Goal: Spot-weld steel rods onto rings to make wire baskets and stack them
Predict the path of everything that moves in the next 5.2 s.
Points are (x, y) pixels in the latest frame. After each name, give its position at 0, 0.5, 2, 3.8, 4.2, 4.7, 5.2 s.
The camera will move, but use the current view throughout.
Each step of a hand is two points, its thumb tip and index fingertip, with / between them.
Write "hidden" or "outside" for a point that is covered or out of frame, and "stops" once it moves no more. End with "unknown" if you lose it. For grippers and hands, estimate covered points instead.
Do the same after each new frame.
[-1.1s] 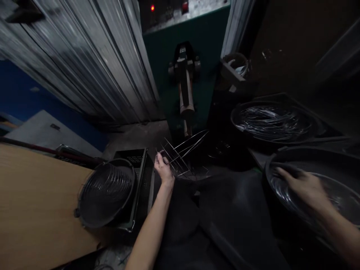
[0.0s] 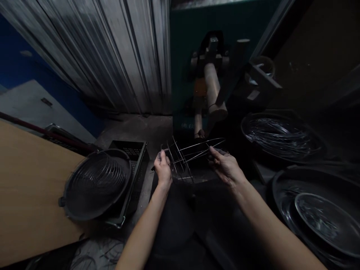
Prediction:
round wire basket: (182, 158) (182, 166) (182, 171) (185, 162) (182, 157) stops
left hand: (162, 149)/(166, 152) (166, 157)/(170, 160) (170, 162)/(174, 164) (163, 156)/(166, 157) (165, 148)/(168, 150) (161, 146)/(167, 148) (163, 143)/(169, 145)
right hand: (207, 147)/(212, 151) (310, 200)/(325, 214) (219, 165)/(220, 166) (300, 204)/(299, 205) (291, 189)/(291, 186) (210, 146)/(211, 148) (206, 144)/(212, 146)

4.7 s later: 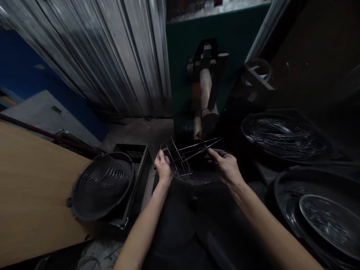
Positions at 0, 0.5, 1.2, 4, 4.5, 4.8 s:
left hand: (161, 149)/(167, 150) (163, 146)/(169, 147) (163, 142)/(169, 144) (164, 153)/(169, 160) (161, 152)/(167, 158) (162, 150)/(167, 157)
right hand: (207, 147)/(209, 150) (203, 146)/(209, 148) (203, 143)/(207, 144) (262, 176)/(264, 180) (205, 147)/(208, 148) (203, 147)/(207, 148)

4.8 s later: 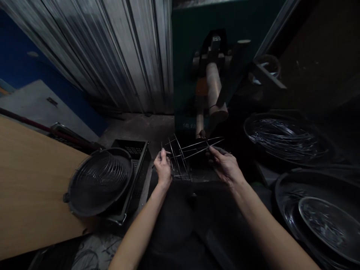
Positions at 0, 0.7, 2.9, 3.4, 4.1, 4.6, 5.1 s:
round wire basket: hidden hidden hidden (98, 183) (194, 189) (195, 195) (210, 197)

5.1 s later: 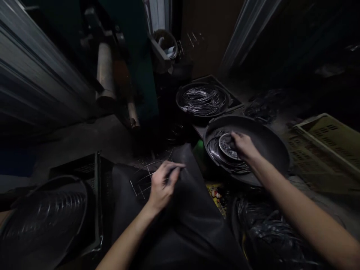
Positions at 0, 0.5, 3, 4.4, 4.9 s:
round wire basket: (152, 178) (153, 182) (137, 144) (137, 146) (146, 146)
curved steel rod: (231, 143) (166, 131) (144, 128) hidden hidden
curved steel rod: hidden hidden hidden (155, 115) (140, 122)
left hand: (178, 169)/(184, 166) (165, 171)/(174, 172) (115, 163)/(93, 149) (154, 149)/(161, 150) (127, 142)/(109, 124)
right hand: (226, 133)/(227, 139) (159, 138)/(162, 142) (194, 126)/(196, 130) (146, 132)/(151, 137) (129, 109)/(137, 111)

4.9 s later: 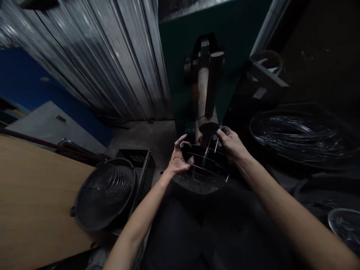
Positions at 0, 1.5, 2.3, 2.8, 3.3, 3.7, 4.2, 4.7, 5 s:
round wire basket: (206, 167) (205, 167) (195, 229) (213, 228) (210, 226) (214, 232) (210, 207) (208, 172) (209, 162)
curved steel rod: hidden hidden (220, 185) (207, 173) (207, 168) (225, 179) (216, 161) (218, 139) hidden
curved steel rod: (217, 143) (215, 143) (229, 198) (220, 183) (216, 178) (227, 185) (215, 165) (220, 140) (218, 137)
left hand: (194, 157)/(186, 135) (188, 161)/(181, 138) (225, 251)/(222, 212) (223, 205)/(226, 195) (227, 196)/(227, 194) (200, 252)/(208, 222) (199, 213)/(197, 184) (203, 180)/(191, 159) (203, 168)/(190, 144)
right hand: (212, 127)/(216, 130) (211, 123)/(217, 127) (216, 174)/(212, 175) (215, 167)/(208, 161) (223, 204)/(220, 192) (211, 211)/(214, 206) (200, 178)/(207, 179) (204, 145)/(211, 146) (201, 135)/(211, 136)

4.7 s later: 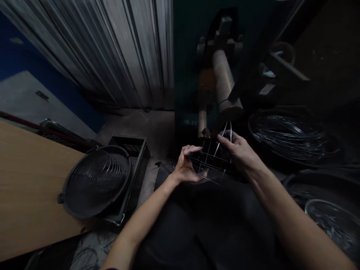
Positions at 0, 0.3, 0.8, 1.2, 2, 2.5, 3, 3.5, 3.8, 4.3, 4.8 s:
round wire basket: (209, 164) (210, 153) (212, 153) (211, 152) (203, 154) (204, 157) (211, 179) (225, 251) outside outside (219, 255)
curved steel rod: (224, 130) hidden hidden hidden hidden hidden (243, 140) (254, 205) (235, 198) (211, 178) (208, 151)
curved steel rod: (231, 131) (228, 128) hidden hidden hidden hidden (247, 140) (256, 203) (237, 198) (212, 178) (210, 150)
left hand: (207, 171)/(198, 150) (207, 159)/(197, 134) (206, 153)/(197, 127) (205, 151)/(198, 125) (198, 147)/(183, 124) (198, 150)/(184, 125) (198, 186)/(200, 153) (215, 195)/(210, 194) (208, 189)/(200, 191) (190, 181)/(196, 173) (197, 155)/(199, 150)
right hand: (214, 136)/(218, 137) (211, 125)/(219, 127) (209, 121)/(220, 126) (211, 120)/(219, 126) (208, 119)/(217, 119) (211, 117)/(223, 119) (224, 146)/(223, 151) (300, 225)/(275, 200) (276, 235)/(249, 215) (234, 196)/(223, 181) (232, 164)/(217, 148)

